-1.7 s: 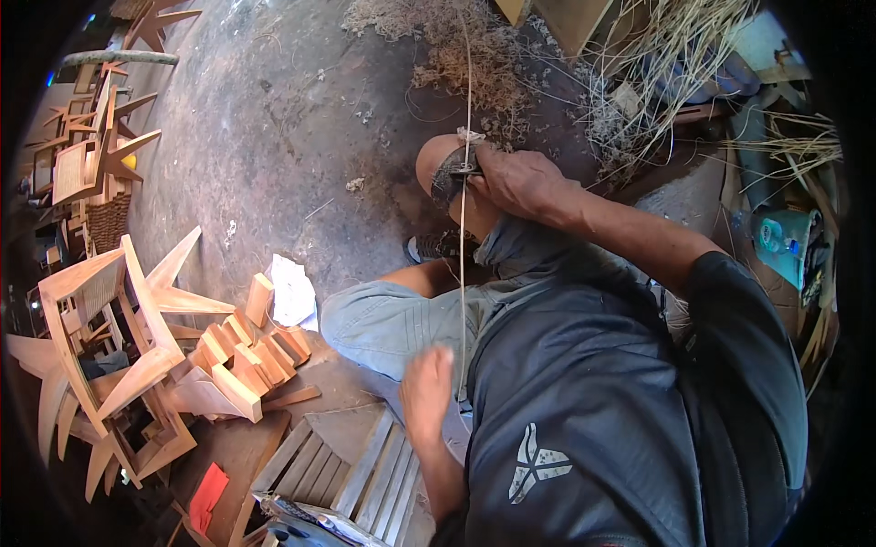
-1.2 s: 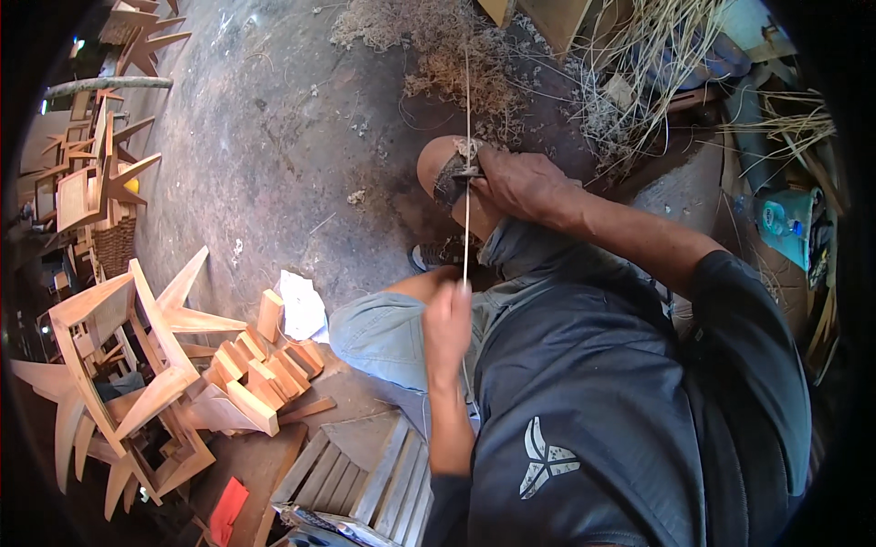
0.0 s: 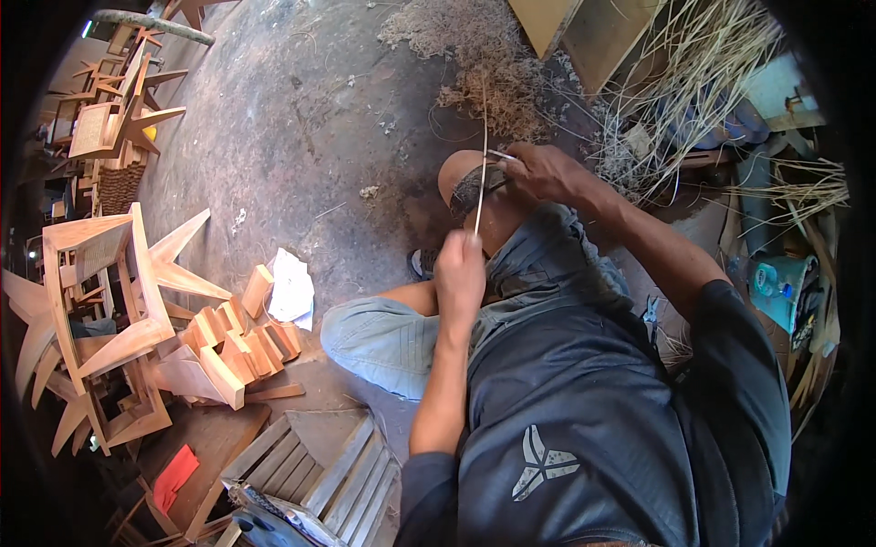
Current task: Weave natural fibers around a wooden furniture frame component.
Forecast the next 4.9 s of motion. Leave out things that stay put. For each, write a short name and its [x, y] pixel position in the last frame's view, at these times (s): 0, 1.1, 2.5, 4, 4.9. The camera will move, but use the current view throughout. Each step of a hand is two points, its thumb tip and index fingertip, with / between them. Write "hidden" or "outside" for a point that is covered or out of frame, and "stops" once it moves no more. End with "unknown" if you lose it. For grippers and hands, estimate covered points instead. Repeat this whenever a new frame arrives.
thin pale rattan strip: [479, 212] [477, 222] [466, 267] [477, 259] [483, 220]
wooden-handled knife: [506, 159] [508, 178] [500, 184] [510, 194] [504, 184]
left hand: [471, 238]/[474, 243] [470, 233]/[473, 244] [420, 361]/[416, 359] [466, 291]/[460, 304] [479, 233]/[473, 248]
right hand: [505, 163]/[513, 163] [507, 182]/[518, 173] [503, 191]/[516, 178] [509, 195]/[520, 179] [503, 185]/[515, 175]

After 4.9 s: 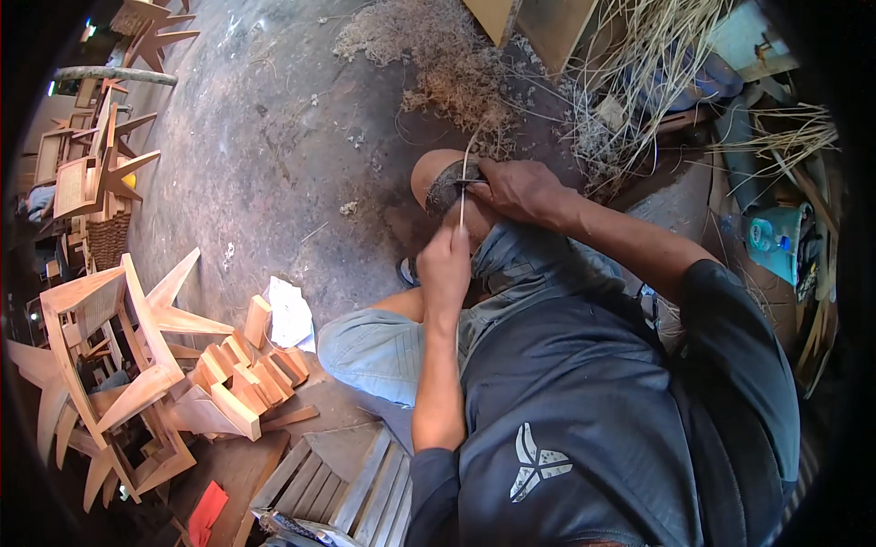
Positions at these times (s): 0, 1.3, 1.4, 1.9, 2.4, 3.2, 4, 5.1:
thin pale rattan strip: [461, 222] [454, 242] [450, 258] [447, 226] [449, 194] [443, 289] [454, 229] [244, 316]
wooden-handled knife: [478, 182] [474, 189] [474, 190] [493, 144] [467, 177] [460, 197] [478, 166] [391, 282]
left hand: [459, 236]/[455, 251] [452, 251]/[446, 271] [450, 273]/[444, 295] [446, 243]/[442, 266] [449, 204]/[449, 220] [435, 342]/[439, 366] [454, 237]/[454, 252] [284, 335]/[307, 320]
right hand: [476, 184]/[489, 171] [473, 198]/[480, 185] [473, 200]/[478, 194] [484, 155]/[490, 163] [468, 186]/[481, 178] [462, 197]/[467, 190] [472, 180]/[484, 172] [346, 253]/[356, 275]

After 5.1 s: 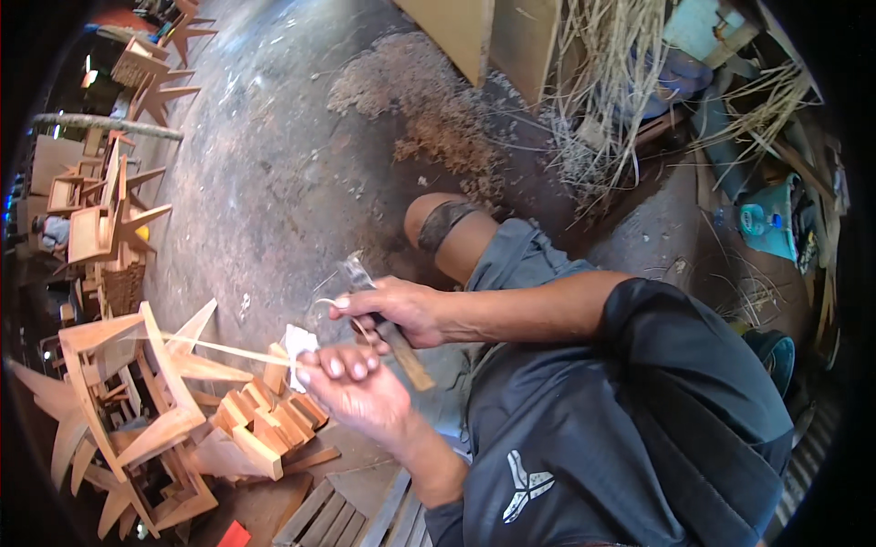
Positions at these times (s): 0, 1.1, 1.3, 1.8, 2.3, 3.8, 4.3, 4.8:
thin pale rattan strip: [260, 357] [382, 378] [382, 368] [365, 275] [312, 224] [433, 287] [442, 294] [444, 337]
wooden-handled knife: [385, 323] [426, 314] [445, 343] [411, 286] [368, 224] [456, 197] [448, 240] [469, 213]
left hand: [295, 372]/[315, 359] [379, 381]/[384, 372] [369, 379]/[373, 369] [424, 371]/[423, 360] [393, 383]/[396, 384] [440, 356]/[448, 360] [442, 325]/[451, 331] [455, 429]/[461, 428]
right hand: [344, 301]/[355, 319] [382, 311]/[402, 323] [391, 343]/[413, 355] [383, 300]/[397, 306] [320, 189]/[328, 208] [453, 206]/[460, 205] [453, 250]/[459, 233] [469, 226]/[468, 221]

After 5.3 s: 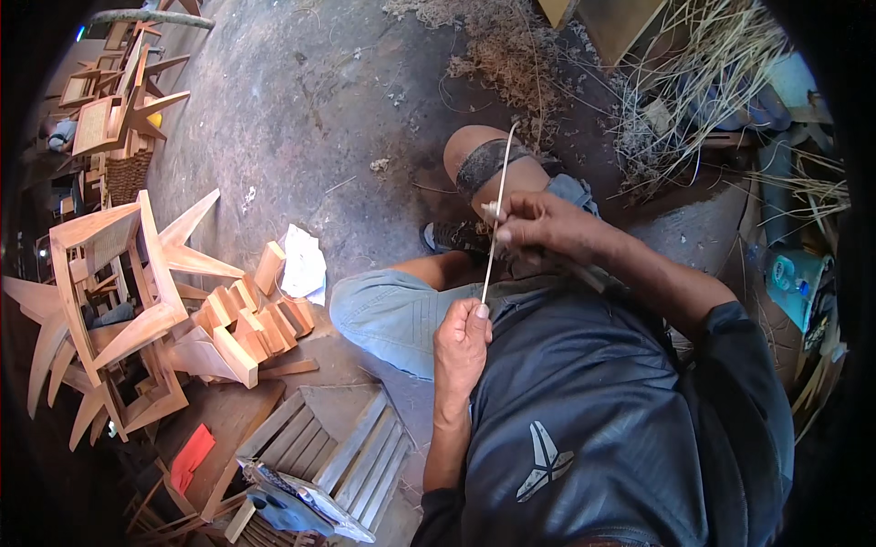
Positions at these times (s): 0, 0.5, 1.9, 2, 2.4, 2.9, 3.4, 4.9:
thin pale rattan strip: [489, 267] [493, 282] [492, 246] [493, 244] [502, 235] [490, 238] [510, 241] [488, 231]
wooden-handled knife: [541, 249] [546, 268] [536, 263] [545, 282] [540, 298] [560, 276] [551, 280] [522, 158]
left hand: [484, 305]/[490, 311] [479, 322]/[484, 320] [471, 301]/[473, 298] [476, 294]/[479, 295] [482, 301]/[483, 302] [461, 349]/[464, 349] [460, 372]/[461, 371] [479, 257]/[475, 268]
right hand: [498, 250]/[492, 244] [498, 265]/[501, 262] [496, 254]/[493, 241] [497, 282]/[491, 268] [498, 293]/[494, 282] [510, 272]/[498, 260] [505, 270]/[505, 265] [526, 163]/[529, 149]

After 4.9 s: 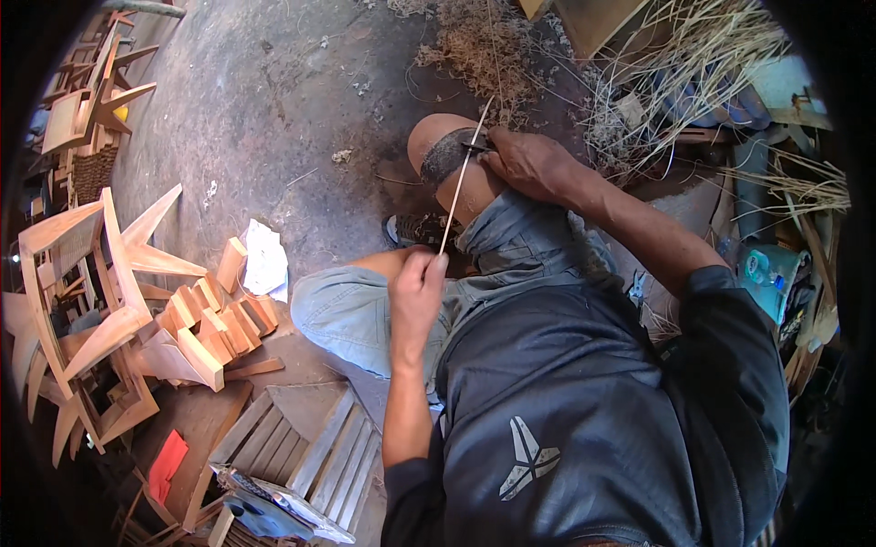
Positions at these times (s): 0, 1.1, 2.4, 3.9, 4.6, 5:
thin pale rattan strip: [449, 226] [440, 234] [443, 214] [435, 203] [441, 217] [444, 205]
wooden-handled knife: [485, 149] [501, 117] [475, 161] [482, 120] [471, 148] [460, 164]
left hand: [440, 254]/[436, 265] [428, 269]/[429, 289] [437, 237]/[444, 245] [437, 214]/[439, 237] stops
right hand: [489, 154]/[492, 140] [492, 128]/[499, 125] [482, 164]/[483, 140] [476, 131]/[483, 104] [471, 155]/[485, 144] [466, 171]/[479, 151]

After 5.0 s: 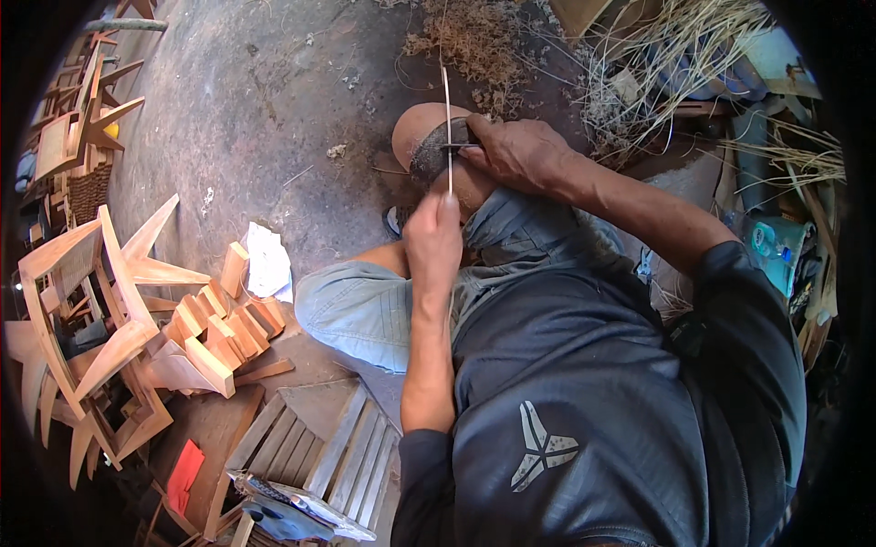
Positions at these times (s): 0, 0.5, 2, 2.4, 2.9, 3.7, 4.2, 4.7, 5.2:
thin pale rattan strip: [450, 189] [448, 172] [445, 189] [448, 173] [460, 150] [445, 194] [442, 148] [445, 159] [440, 204]
wooden-handled knife: [465, 146] [468, 138] [465, 137] [508, 91] [482, 116] [478, 106] [502, 114] [470, 125] [460, 147]
left hand: [447, 200]/[448, 220] [444, 168]/[448, 191] [429, 289]/[428, 313] [438, 242]/[442, 265] [458, 179]/[466, 203] [413, 308]/[427, 319] [444, 167]/[440, 176] [446, 177]/[445, 190] [424, 360]/[425, 367]
right hand: [471, 153]/[483, 132] [476, 146]/[479, 121] [470, 142]/[485, 125] [496, 90]/[502, 90] [480, 126]/[491, 113] [482, 111]/[481, 82] [507, 129]/[520, 139] [473, 135]/[488, 126] [467, 154]/[482, 141]

